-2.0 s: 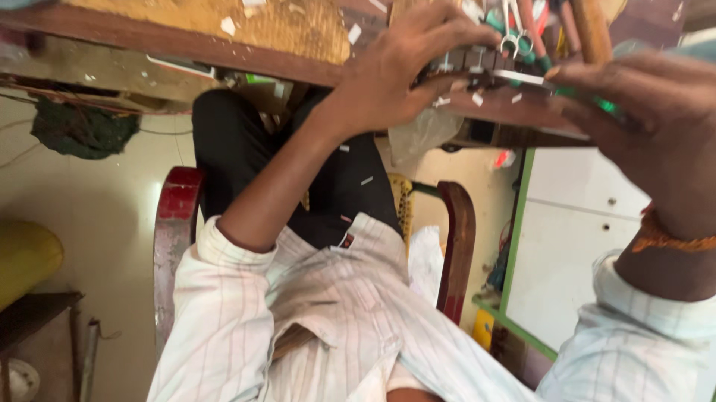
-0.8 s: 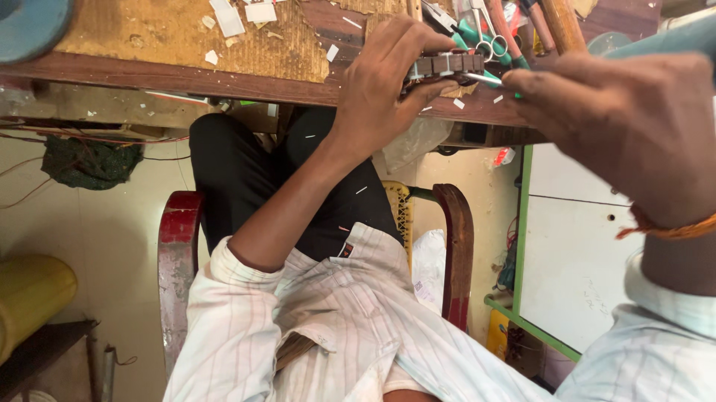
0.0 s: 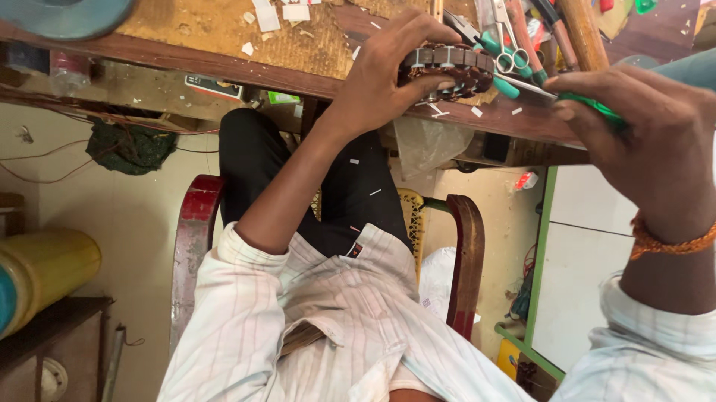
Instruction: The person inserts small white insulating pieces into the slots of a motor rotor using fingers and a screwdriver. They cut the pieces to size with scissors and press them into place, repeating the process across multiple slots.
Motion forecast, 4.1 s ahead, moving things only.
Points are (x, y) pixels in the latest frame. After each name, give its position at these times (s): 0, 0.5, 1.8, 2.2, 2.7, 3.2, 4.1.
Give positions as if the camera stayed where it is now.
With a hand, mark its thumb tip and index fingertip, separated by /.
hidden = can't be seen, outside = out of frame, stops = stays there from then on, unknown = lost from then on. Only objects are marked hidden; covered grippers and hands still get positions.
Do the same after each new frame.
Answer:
green-handled screwdriver: (563, 98) (517, 77) (549, 48) (546, 42) (553, 46) (546, 72) (543, 65)
left hand: (451, 84)/(450, 37) (463, 90)/(463, 44) (458, 74)/(456, 26) (455, 72)/(454, 27) (453, 72)/(451, 25) (453, 72)/(454, 25) (454, 65)/(455, 19)
right hand: (554, 100)/(561, 82) (534, 88)/(538, 66) (538, 61)/(539, 39) (545, 55)/(543, 30) (550, 59)/(547, 34) (543, 83)/(539, 59) (545, 69)/(547, 46)

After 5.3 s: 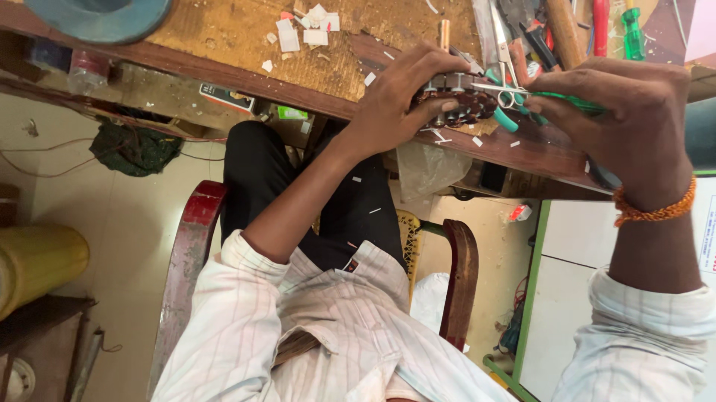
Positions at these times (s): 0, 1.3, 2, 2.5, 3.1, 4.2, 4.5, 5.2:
copper-wound motor rotor: (456, 97) (459, 98) (455, 98) (452, 86) (435, 85) (432, 87) (435, 89) (436, 75)
green-handled screwdriver: (537, 95) (539, 102) (532, 114) (484, 89) hidden (475, 18) stops
left hand: (456, 106)/(461, 65) (466, 98)/(475, 58) (460, 114)/(470, 72) (450, 85)/(465, 46) (431, 87)/(442, 40) (425, 100)/(436, 58) (430, 87)/(448, 49) (324, 10)/(304, 12)
right hand: (536, 99)/(546, 85) (530, 113)/(550, 96) (522, 127)/(535, 107) (484, 115)/(508, 120) (533, 39)/(545, 26) (453, 84)/(451, 90) (466, 127)/(458, 112) (474, 205)/(460, 195)

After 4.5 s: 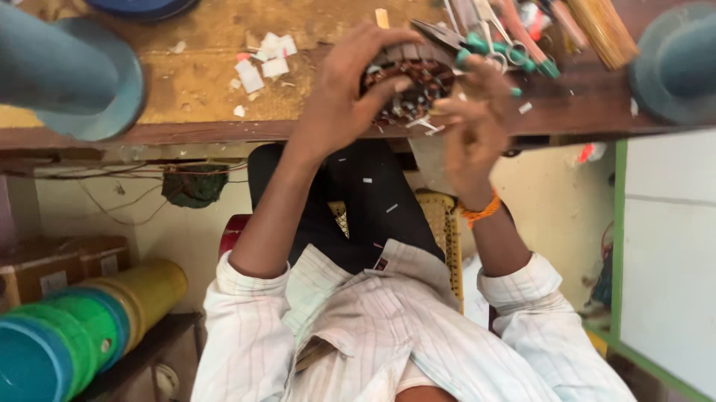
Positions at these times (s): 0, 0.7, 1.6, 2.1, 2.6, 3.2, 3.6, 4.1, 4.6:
metal scissors: (488, 16) (488, 16) (488, 16) (488, 16) (488, 16) (595, 44) (434, 105) (442, 99) (418, 96)
small white insulating piece: hidden hidden hidden hidden (229, 141) (267, 149) (346, 156) (367, 140) (364, 141)
left hand: (405, 80)/(408, 36) (285, 29)/(270, 36) (232, 141)/(206, 94) (218, 137)/(215, 129) (230, 145)/(219, 140) (274, 150)/(267, 141) (345, 164)/(334, 157) (370, 144)/(365, 134) (359, 142)/(365, 131)
right hand: (460, 108)/(441, 98) (510, 172)/(491, 166) (476, 176)/(461, 168) (556, 79)/(540, 64) (504, 51)/outside (476, 107)/(499, 30) (359, 164)/(358, 136) (379, 146)/(388, 130) (368, 138)/(377, 125)

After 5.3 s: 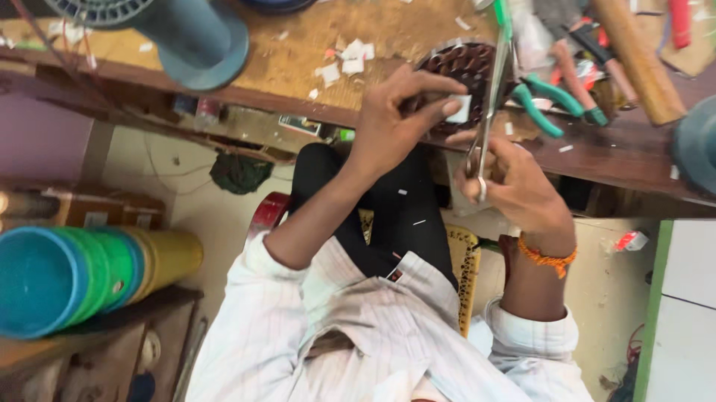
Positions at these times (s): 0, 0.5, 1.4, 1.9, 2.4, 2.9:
metal scissors: (490, 112) (431, 130) (431, 132) (432, 130) (513, 122) (541, 144)
small white insulating piece: (459, 108) (424, 88) (420, 87) (419, 87) (420, 114) (447, 159)
left hand: (449, 107)/(451, 92) (416, 78)/(418, 77) (411, 78)/(413, 78) (410, 75)/(413, 76) (425, 115)/(437, 86) (441, 161)/(443, 147)
right hand: (457, 187)/(452, 147) (446, 216)/(427, 177) (450, 208)/(435, 183) (453, 204)/(443, 186) (490, 168)/(482, 137) (453, 156)/(468, 142)

